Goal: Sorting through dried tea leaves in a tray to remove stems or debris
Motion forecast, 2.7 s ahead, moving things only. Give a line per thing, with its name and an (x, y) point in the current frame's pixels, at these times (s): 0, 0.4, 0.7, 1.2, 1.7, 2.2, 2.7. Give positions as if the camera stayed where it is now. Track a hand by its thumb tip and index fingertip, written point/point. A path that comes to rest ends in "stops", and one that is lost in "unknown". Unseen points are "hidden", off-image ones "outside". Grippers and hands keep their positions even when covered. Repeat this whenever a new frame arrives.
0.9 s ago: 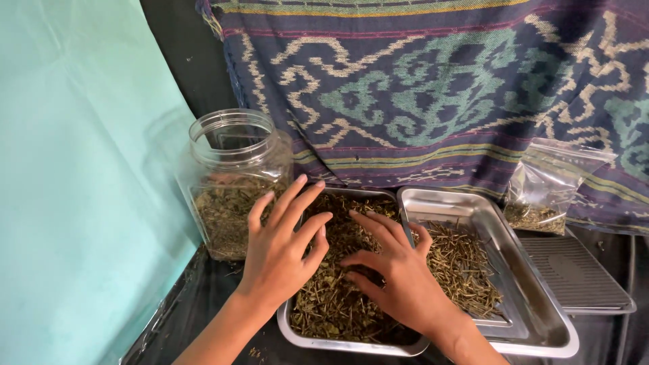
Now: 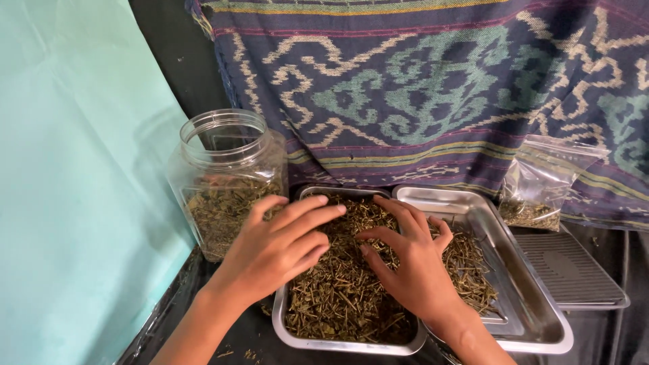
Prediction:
thin dried tea stem: hidden hidden hidden (358, 266) (358, 259) (356, 253) (407, 230)
left hand: (325, 246)/(327, 240) (234, 136)/(238, 142) (299, 206)/(305, 196) (345, 256)/(346, 245) (359, 266)/(353, 251) (346, 258)/(345, 255) (340, 255)/(337, 253)
right hand: (364, 250)/(359, 240) (365, 248)/(360, 241) (361, 276)/(364, 268) (363, 269)/(366, 265) (361, 262)/(363, 261) (367, 258)/(364, 257) (408, 233)/(410, 236)

